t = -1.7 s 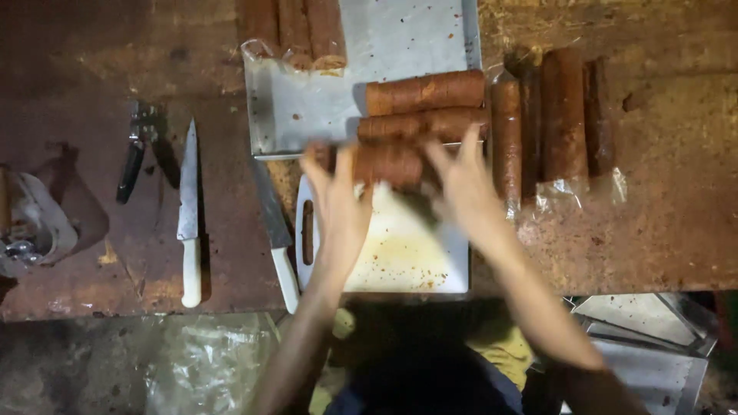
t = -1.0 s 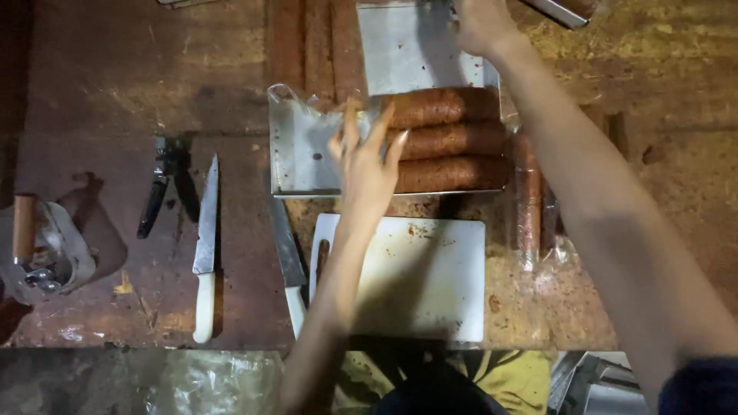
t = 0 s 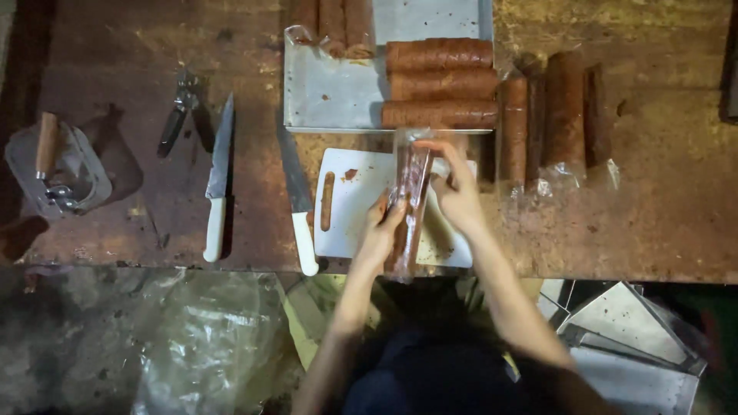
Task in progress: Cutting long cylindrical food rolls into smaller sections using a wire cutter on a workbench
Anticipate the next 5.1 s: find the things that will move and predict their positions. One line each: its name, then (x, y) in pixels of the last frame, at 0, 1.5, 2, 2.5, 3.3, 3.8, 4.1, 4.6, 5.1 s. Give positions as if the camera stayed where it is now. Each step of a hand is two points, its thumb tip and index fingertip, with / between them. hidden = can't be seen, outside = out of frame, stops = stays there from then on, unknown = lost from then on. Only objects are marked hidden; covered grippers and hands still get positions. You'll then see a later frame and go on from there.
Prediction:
long white-handled knife: (297, 202) (297, 202) (303, 211) (361, 173) (346, 267) (376, 171) (367, 215) (362, 238) (384, 196)
clear plastic wrapper: (408, 205) (213, 348) stops
left hand: (409, 195)/(405, 187) (254, 253)/(234, 249) (321, 247)/(310, 242) (363, 216)/(353, 224) (344, 319)/(337, 317) (373, 226)/(362, 230) (367, 256)/(354, 260) (362, 292)/(353, 294) (381, 246)/(371, 251)
right hand: (428, 181)/(416, 144) (385, 227)/(377, 191) (368, 225)/(364, 192) (373, 228)/(374, 204) (372, 222)/(376, 198) (386, 226)/(386, 196) (383, 226)/(385, 198) (396, 229)/(397, 199) (397, 228)/(403, 202)

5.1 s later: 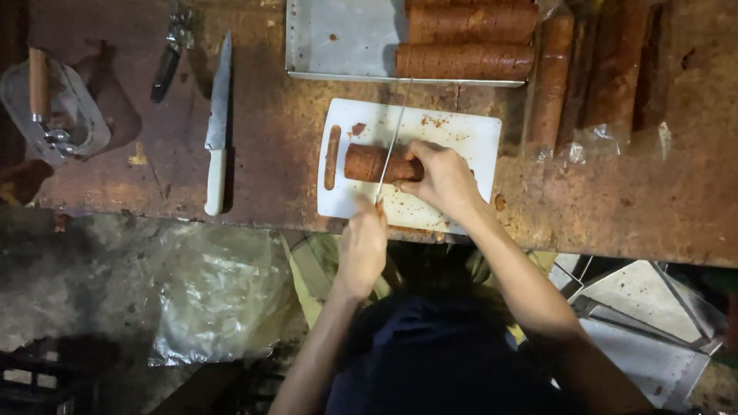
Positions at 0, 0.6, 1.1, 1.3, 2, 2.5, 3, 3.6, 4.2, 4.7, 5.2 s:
long white-handled knife: (390, 156) (382, 190) (400, 178) (379, 231) (430, 138) (386, 238) (448, 140) (401, 238) (463, 153) (414, 238) (485, 148)
left hand: (383, 209)/(373, 214) (378, 248)/(363, 240) (390, 229)/(371, 221) (370, 288)/(367, 274) (420, 193)/(409, 202) (371, 299)/(357, 283) (432, 194)/(418, 197) (378, 294)/(367, 285) (443, 207)/(428, 209) (402, 289)/(390, 298) (468, 202)/(449, 206)
right hand: (402, 191)/(410, 163) (416, 197)/(420, 163) (418, 191)/(427, 165) (417, 189)/(428, 161) (433, 195)/(442, 171) (436, 199)/(445, 168) (445, 198)/(455, 175) (449, 202)/(455, 173) (456, 200)/(471, 181) (465, 207)/(479, 184) (469, 205)/(483, 182)

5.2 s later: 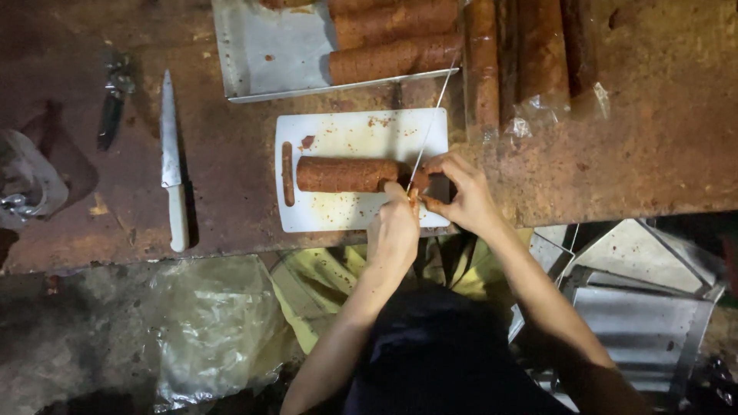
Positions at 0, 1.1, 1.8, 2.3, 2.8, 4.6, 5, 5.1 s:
reddish-brown food roll: (362, 176) (370, 176) outside outside outside stops
reddish-brown food roll: hidden outside outside outside outside (420, 154) (399, 165) (400, 160)
long white-handled knife: (424, 141) (253, 198) (260, 168) stops
clear plastic wrapper: hidden outside outside outside outside (302, 201) (149, 310) (201, 326)
left hand: (418, 197)/(403, 203) (277, 220)/(245, 225) outside outside (244, 89)/(254, 84) (244, 228)/(240, 205) (157, 351)/(161, 357) (188, 364)/(185, 365)
right hand: (420, 199)/(426, 175) (407, 199)/(398, 158) (400, 6)/outside outside outside (385, 163)/(385, 143) (368, 201)/(345, 149) (364, 199)/(342, 149)

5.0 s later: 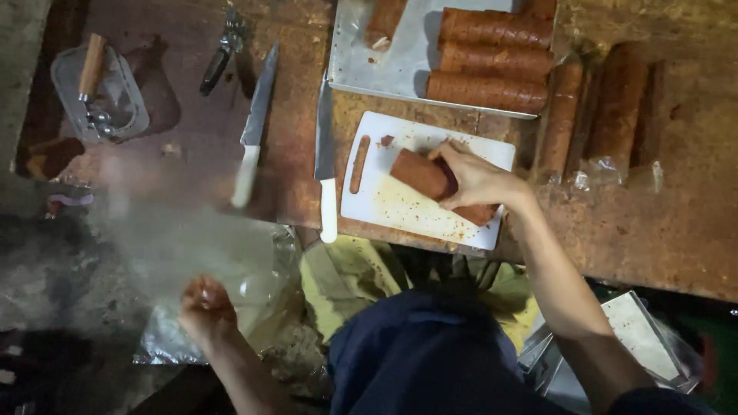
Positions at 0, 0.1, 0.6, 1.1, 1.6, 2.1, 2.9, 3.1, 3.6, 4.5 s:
reddish-brown food roll: (443, 187) (445, 183) (429, 180) (428, 186) (425, 183) (420, 187) (421, 184) (419, 183) (416, 185) (411, 184)
long white-handled knife: (325, 167) (325, 167) (325, 167) (320, 173) (400, 136) (369, 215) (403, 148) (408, 137) (377, 216) (408, 167)
clear plastic wrapper: (190, 254) (223, 290) stops
left hand: (190, 295)/(193, 302) (203, 318)/(202, 318) (264, 235)/(231, 237) (343, 215)/(320, 197) (393, 191)/(385, 193) (369, 265)/(350, 253) (399, 199)/(387, 203) (403, 189)/(393, 193) (387, 240)/(368, 234) (410, 214)/(394, 218)
right hand: (441, 207)/(432, 156) (437, 205)/(428, 155) (412, 195)/(408, 157) (408, 195)/(404, 155) (405, 193)/(411, 163) (405, 188)/(412, 164) (420, 196)/(426, 165) (418, 193)/(426, 165) (419, 196)/(426, 167) (430, 196)/(442, 171)

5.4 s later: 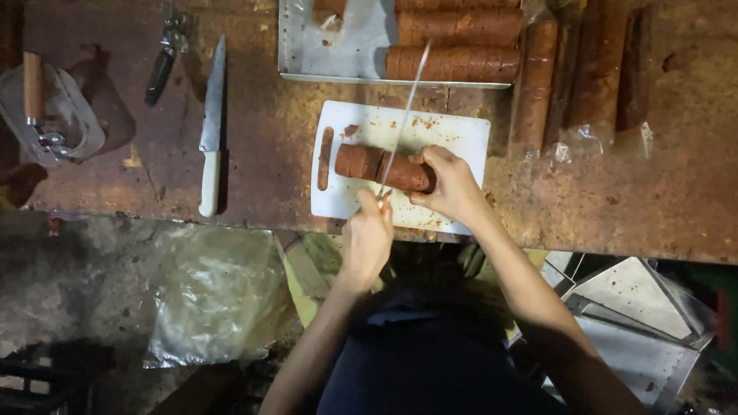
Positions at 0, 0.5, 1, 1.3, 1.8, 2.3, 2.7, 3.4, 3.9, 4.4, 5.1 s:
long white-handled knife: (399, 138) (372, 227) (389, 177) (418, 135) (376, 229) (402, 168) (420, 155) (417, 162) (431, 155) (405, 202) (446, 152)
left hand: (391, 203)/(378, 208) (368, 266)/(356, 270) (387, 213)/(375, 218) (405, 195)/(391, 199) (374, 273)/(347, 261) (400, 212)/(388, 218) (413, 208)/(399, 212) (410, 214)/(396, 216) (425, 215)/(409, 217) (407, 247)/(391, 243) (437, 211)/(421, 216)
right hand: (407, 200)/(414, 165) (406, 196)/(417, 166) (415, 206)/(419, 170) (420, 203)/(427, 171) (417, 199)/(429, 173) (426, 207)/(433, 174) (431, 203)/(440, 175) (434, 208)/(444, 178) (437, 207)/(449, 182) (440, 202)/(454, 181) (448, 206)/(463, 181)

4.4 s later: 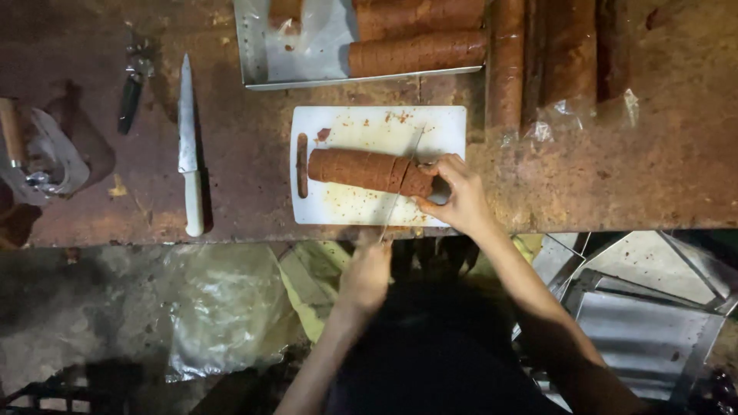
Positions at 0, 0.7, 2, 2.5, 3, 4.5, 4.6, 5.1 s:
reddish-brown food roll: (370, 172) (367, 175) (365, 175) (363, 93) outside outside stops
reddish-brown food roll: (285, 15) (285, 15) (285, 15) (285, 15) (285, 15) (367, 171) (381, 169) (380, 154)
long white-handled knife: (395, 198) (430, 144) (268, 174) (275, 164) stops
clear plastic wrapper: (285, 18) (285, 18) (285, 18) (285, 18) (285, 18) (390, 157) (388, 161) (252, 251)
left hand: (389, 249)/(374, 246) (411, 211)/(397, 217) (294, 207)/(259, 208) (348, 97)/(344, 35) unknown
right hand: (414, 201)/(425, 179) (422, 205)/(433, 177) (411, 208)/(407, 157) (398, 147)/(410, 97) outside (384, 159)/(378, 138) (388, 158)/(387, 140) (367, 176)/(359, 146)

